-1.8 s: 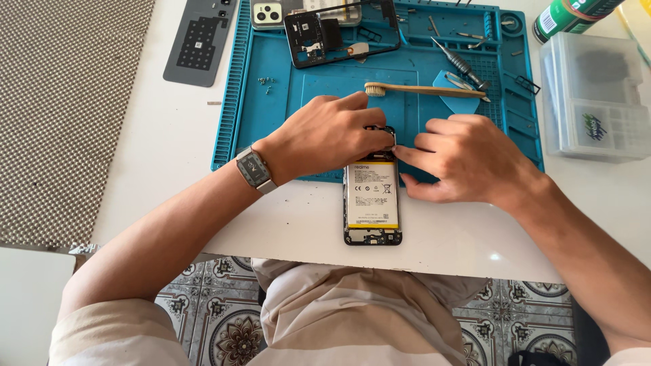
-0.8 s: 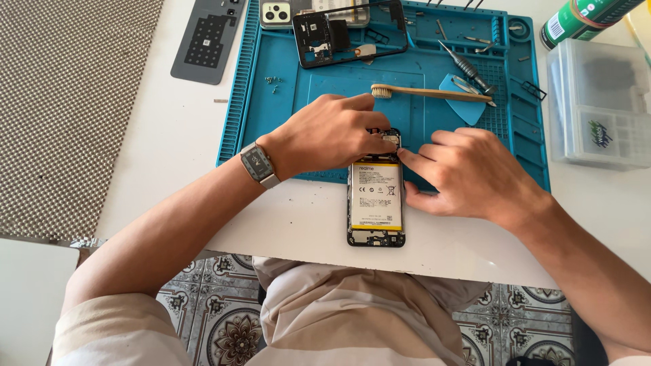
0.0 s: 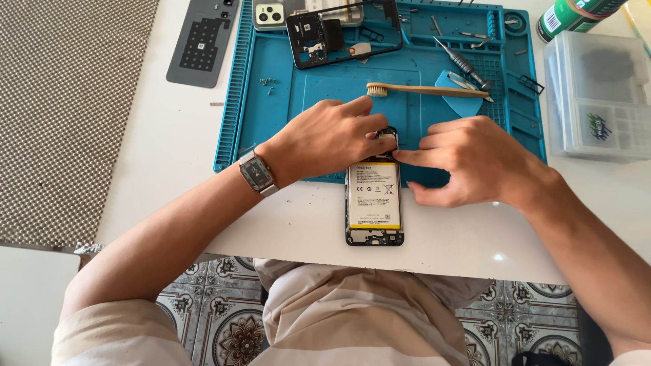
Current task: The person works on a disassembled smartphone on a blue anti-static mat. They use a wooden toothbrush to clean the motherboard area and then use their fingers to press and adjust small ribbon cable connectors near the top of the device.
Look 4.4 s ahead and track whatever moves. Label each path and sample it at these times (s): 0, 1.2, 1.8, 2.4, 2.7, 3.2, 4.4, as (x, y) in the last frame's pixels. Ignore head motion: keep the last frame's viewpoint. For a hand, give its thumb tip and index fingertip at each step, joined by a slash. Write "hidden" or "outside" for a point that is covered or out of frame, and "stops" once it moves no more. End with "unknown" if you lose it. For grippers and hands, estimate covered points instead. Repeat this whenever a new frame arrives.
disassembled smartphone with exposed battery: (373, 187) (373, 187) (373, 187) (373, 187) (373, 187) (373, 187) (390, 178)
left hand: (378, 155)/(389, 139) (369, 152)/(391, 146) (372, 152)/(386, 142) (370, 151)/(386, 141) (374, 156)/(391, 140) (377, 154)/(389, 143) (368, 206)/(353, 127)
right hand: (415, 185)/(405, 158) (424, 178)/(408, 154) (424, 181)/(408, 159) (424, 183)/(405, 158) (422, 184)/(404, 159) (417, 185)/(407, 162) (482, 105)/(484, 91)

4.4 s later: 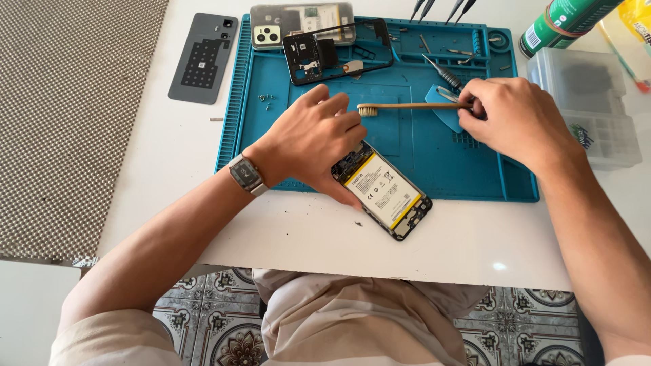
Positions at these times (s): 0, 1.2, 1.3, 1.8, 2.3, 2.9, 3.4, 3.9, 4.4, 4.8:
disassembled smartphone with exposed battery: (378, 187) (375, 147) (377, 147) (372, 147) (365, 144) (367, 148) (371, 146) (371, 148) (367, 147) (359, 144)
small metal pry tool: (454, 98) (449, 95) (450, 95) (407, 114) (353, 119) (353, 123) (358, 107) (358, 114) (355, 143) hidden
left hand: (357, 214)/(341, 139) (324, 174)/(325, 116) (327, 172)/(328, 115) (324, 174)/(329, 122) stops
right hand: (463, 117)/(465, 104) (453, 100)/(459, 99) (452, 98)/(456, 95) (405, 112)/(403, 95) (356, 126)/(350, 115) (351, 129)/(349, 120) (357, 116)/(354, 104) (353, 126)/(352, 110) (354, 151)/(345, 130) (352, 153)/(345, 132)

